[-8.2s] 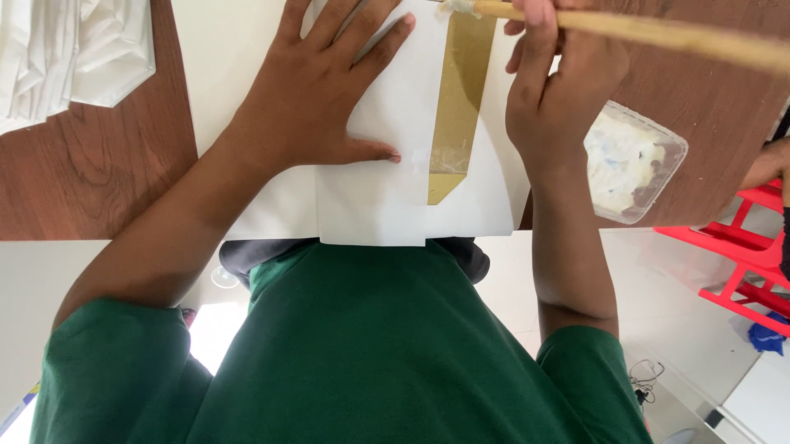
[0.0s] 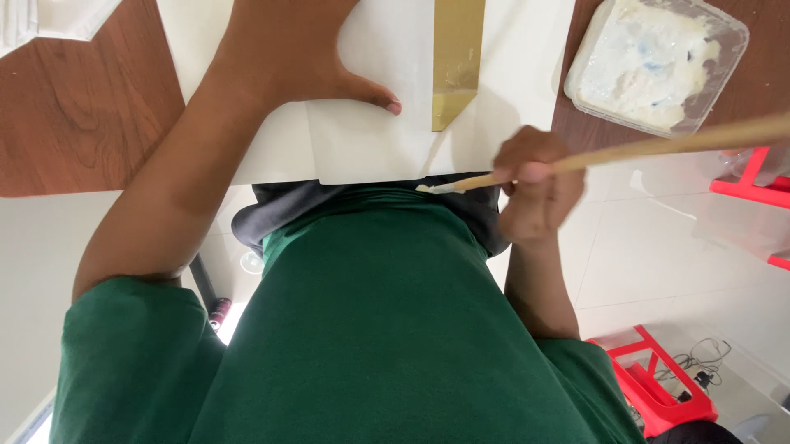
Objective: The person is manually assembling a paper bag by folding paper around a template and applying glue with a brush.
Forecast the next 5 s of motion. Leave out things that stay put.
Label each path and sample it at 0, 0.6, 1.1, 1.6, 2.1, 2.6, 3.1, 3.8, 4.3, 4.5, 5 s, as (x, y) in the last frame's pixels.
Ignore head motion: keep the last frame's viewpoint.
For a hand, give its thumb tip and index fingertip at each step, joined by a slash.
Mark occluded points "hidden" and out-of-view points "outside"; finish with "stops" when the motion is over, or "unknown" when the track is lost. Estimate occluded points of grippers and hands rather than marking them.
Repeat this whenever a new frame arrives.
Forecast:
wooden-handled glue brush: (592, 158) (610, 172) (605, 140) (591, 179) (570, 137) (639, 87) (643, 66) (665, 58) stops
white paper sheet for the bag: hidden hidden (408, 43) (383, 19) (383, 19) (383, 19) (383, 19) (393, 58) (411, 58) (421, 59) (411, 59)
right hand: (530, 163)/(498, 173) (523, 166)/(521, 186) (518, 156)/(493, 171) (563, 157)/(573, 158) (677, 172)/(658, 172) (696, 155)/(700, 161) (714, 143)/(717, 146) (535, 146)/(559, 117) (502, 139)/(541, 108) (494, 136)/(518, 109) (475, 98)/(538, 22)

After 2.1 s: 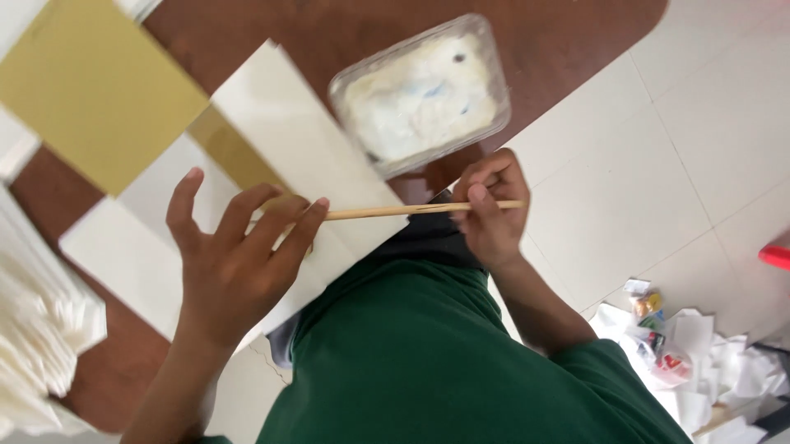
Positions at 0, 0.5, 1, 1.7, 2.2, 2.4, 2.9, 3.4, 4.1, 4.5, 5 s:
wooden-handled glue brush: (377, 211) (420, 123) (421, 99) (437, 76) stops
white paper sheet for the bag: (241, 197) (241, 197) (241, 197) (271, 208) (283, 198) (286, 197) (271, 209) (267, 212) stops
left hand: (305, 189)/(319, 210) (357, 72)/(359, 91) (337, 75)/(332, 93) (206, 212)/(175, 185) (211, 208)/(176, 187) (226, 221)/(178, 185) (230, 219)/(177, 178) (216, 227)/(183, 179) (206, 227)/(180, 176) stops
right hand: (472, 187)/(474, 185) (527, 127)/(539, 127) (539, 105)/(552, 98) (382, 216)/(382, 184) (354, 227)/(358, 193) (335, 239)/(335, 212) (269, 252)/(267, 184) (220, 193)/(229, 192) (217, 195)/(227, 204) stops

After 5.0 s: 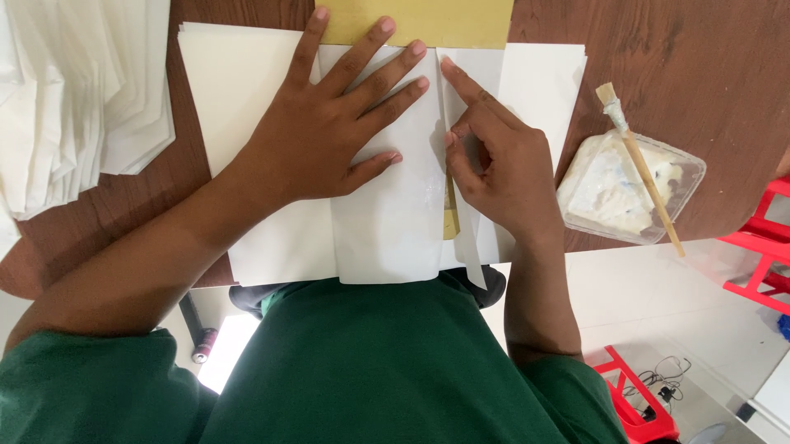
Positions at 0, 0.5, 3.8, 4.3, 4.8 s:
white paper sheet for the bag: (413, 164) (413, 164) (415, 195) (416, 190) (422, 194)
right hand: (452, 135)/(467, 150) (453, 136)/(464, 147) (452, 156)/(443, 123) (415, 278)/(423, 194) (461, 333)/(456, 274)

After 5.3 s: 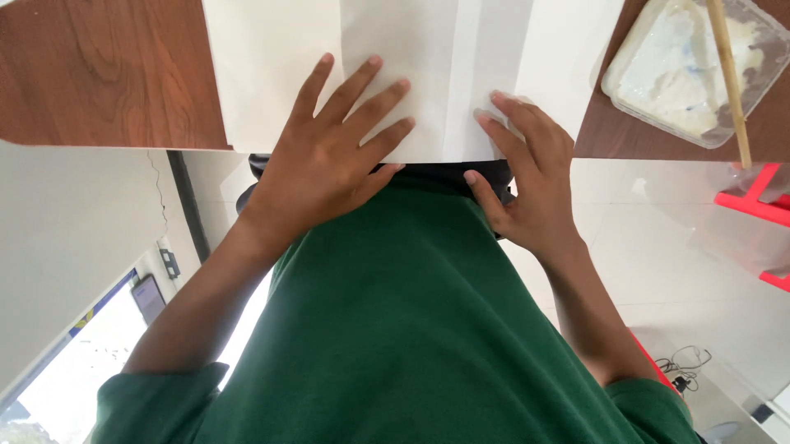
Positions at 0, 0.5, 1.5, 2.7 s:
white paper sheet for the bag: (432, 52) (430, 52) (433, 72) (436, 30)
left hand: (402, 156)/(409, 123) (371, 135)/(398, 118) (409, 124)/(397, 61) (417, 13)/(392, 20)
right hand: (467, 166)/(481, 118) (469, 156)/(483, 119) (483, 95)/(474, 88) (459, 13)/(463, 28)

